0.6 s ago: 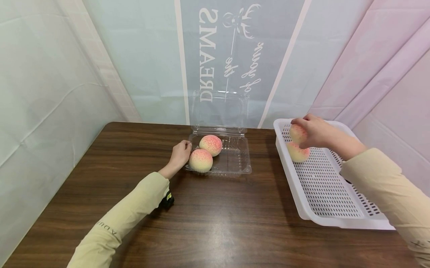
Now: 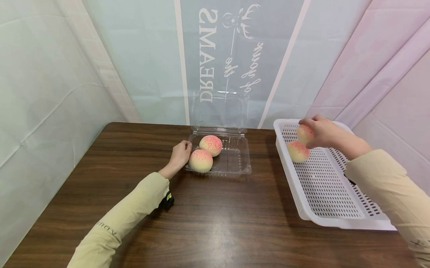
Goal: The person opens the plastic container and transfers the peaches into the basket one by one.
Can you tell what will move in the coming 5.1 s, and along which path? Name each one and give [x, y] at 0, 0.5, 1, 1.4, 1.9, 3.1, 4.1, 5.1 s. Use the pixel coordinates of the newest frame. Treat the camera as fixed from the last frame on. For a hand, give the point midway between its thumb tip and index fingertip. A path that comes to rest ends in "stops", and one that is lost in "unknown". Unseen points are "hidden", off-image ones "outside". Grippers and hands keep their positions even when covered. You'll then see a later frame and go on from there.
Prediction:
pink and yellow peach: [306, 134] [312, 135] [314, 137] [315, 139] [316, 141] [318, 151] [322, 155] [322, 159]
right hand: [310, 135] [313, 136] [318, 138] [319, 140] [320, 143] [321, 151] [324, 151] [312, 141]

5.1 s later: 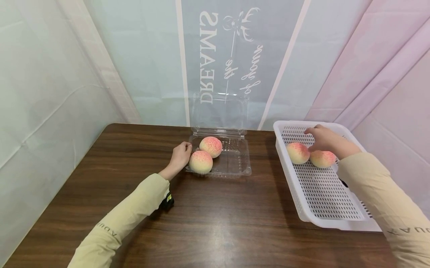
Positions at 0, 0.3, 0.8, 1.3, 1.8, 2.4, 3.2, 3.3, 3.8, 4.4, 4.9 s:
right hand: [312, 143] [309, 141] [305, 139] [301, 138] [295, 137] [290, 137] [282, 138] [281, 138] [276, 136] [269, 138] [263, 137]

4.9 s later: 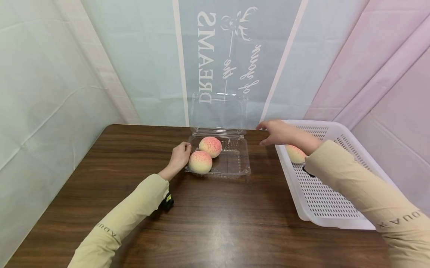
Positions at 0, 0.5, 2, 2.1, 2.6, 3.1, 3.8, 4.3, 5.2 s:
right hand: [262, 137] [255, 138] [236, 139] [234, 139] [229, 140] [224, 143] [219, 144] [217, 146] [215, 148]

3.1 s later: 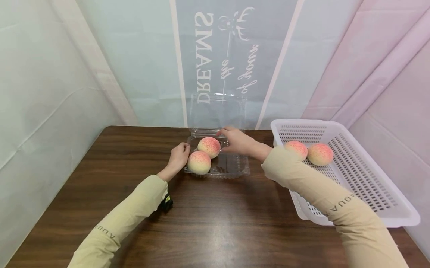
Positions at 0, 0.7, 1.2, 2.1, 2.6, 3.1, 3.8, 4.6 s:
pink and yellow peach: [209, 147] [209, 147] [209, 147] [209, 147] [208, 147] [210, 148] [217, 153] [221, 154]
right hand: [222, 143] [217, 144] [216, 146] [213, 148] [209, 150] [209, 151] [216, 159] [220, 158]

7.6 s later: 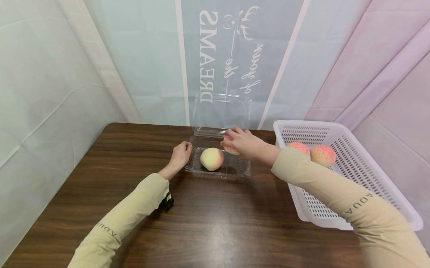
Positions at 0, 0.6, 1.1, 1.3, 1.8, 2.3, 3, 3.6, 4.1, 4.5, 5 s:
pink and yellow peach: [232, 144] [235, 145] [238, 146] [239, 146] [242, 146] [247, 145] [254, 144] [261, 143] [267, 143] [274, 143] [283, 143]
right hand: [235, 153] [237, 152] [238, 152] [239, 151] [242, 149] [245, 149] [254, 148] [262, 146] [270, 147] [278, 147] [287, 147]

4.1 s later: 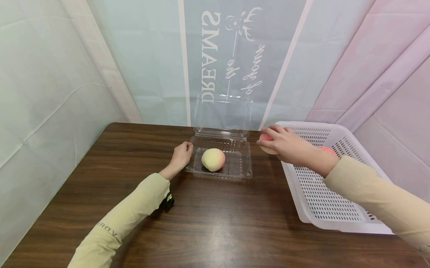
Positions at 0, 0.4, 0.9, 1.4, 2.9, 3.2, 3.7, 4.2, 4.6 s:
pink and yellow peach: [269, 144] [276, 143] [284, 144] [291, 144] [303, 157] [304, 160] [305, 165] [305, 170] [306, 173]
right hand: [271, 147] [279, 148] [288, 148] [293, 150] [306, 160] [306, 164] [305, 171] [304, 177] [304, 177]

